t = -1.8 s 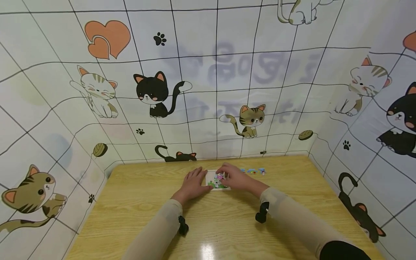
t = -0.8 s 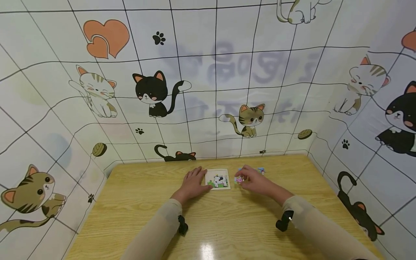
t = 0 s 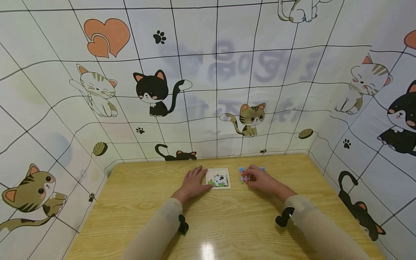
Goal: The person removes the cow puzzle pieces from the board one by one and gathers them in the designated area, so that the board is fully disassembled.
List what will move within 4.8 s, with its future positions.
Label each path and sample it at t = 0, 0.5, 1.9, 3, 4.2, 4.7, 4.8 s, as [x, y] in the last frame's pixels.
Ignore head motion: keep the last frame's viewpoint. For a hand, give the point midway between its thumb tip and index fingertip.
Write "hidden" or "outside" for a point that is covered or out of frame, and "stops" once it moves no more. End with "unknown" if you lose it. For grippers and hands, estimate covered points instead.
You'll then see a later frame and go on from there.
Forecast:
right hand: [247, 180] [247, 180] [245, 178] [219, 178] stops

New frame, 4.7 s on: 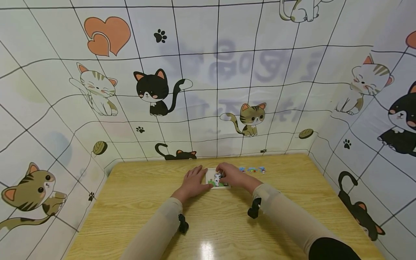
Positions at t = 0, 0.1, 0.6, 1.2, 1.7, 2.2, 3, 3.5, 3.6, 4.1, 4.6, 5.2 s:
white puzzle piece: [217, 177] [217, 177] [218, 176] [226, 177] [235, 176] [243, 176] [253, 176] stops
right hand: [220, 176] [220, 177] [221, 175] [229, 175] [238, 175] [246, 175] [258, 175] stops

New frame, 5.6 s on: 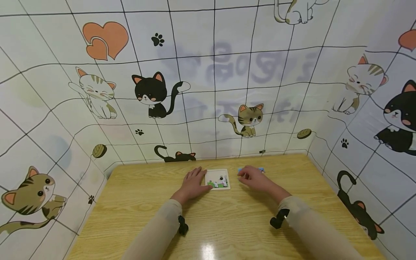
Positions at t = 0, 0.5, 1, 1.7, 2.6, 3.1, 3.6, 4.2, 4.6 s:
black-spotted puzzle piece: [222, 178] [222, 178] [222, 179] [222, 178] [222, 178] [224, 179] [232, 178] [244, 175] [251, 175]
right hand: [241, 178] [228, 178] [224, 180] [224, 180] [225, 180] [227, 180] [235, 179] [246, 176] [254, 175]

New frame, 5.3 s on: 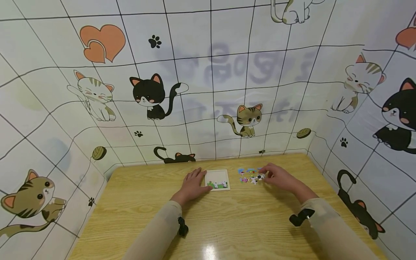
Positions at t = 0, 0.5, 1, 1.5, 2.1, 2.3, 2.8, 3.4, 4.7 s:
right hand: [264, 177] [268, 178] [267, 180] [268, 179] [268, 178] [267, 178] [255, 177] [223, 182] [214, 185]

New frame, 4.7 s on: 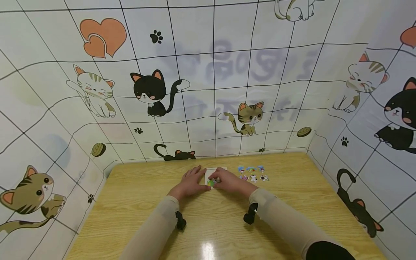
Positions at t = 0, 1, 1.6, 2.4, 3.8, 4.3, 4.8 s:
green corner puzzle piece: [211, 183] [211, 182] [211, 182] [213, 181] [242, 187] [246, 187] [246, 188]
right hand: [214, 183] [213, 182] [214, 182] [215, 182] [245, 187] [249, 187] [249, 188]

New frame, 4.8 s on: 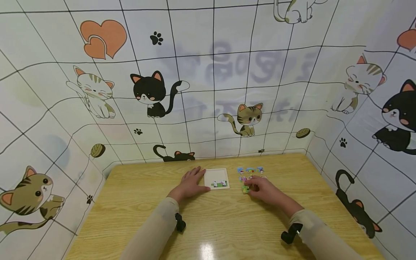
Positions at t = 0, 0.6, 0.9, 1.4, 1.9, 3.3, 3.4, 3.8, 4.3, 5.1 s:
right hand: [249, 189] [249, 190] [249, 190] [249, 189] [234, 185] [218, 185] [218, 185] [218, 185] [218, 185] [222, 184]

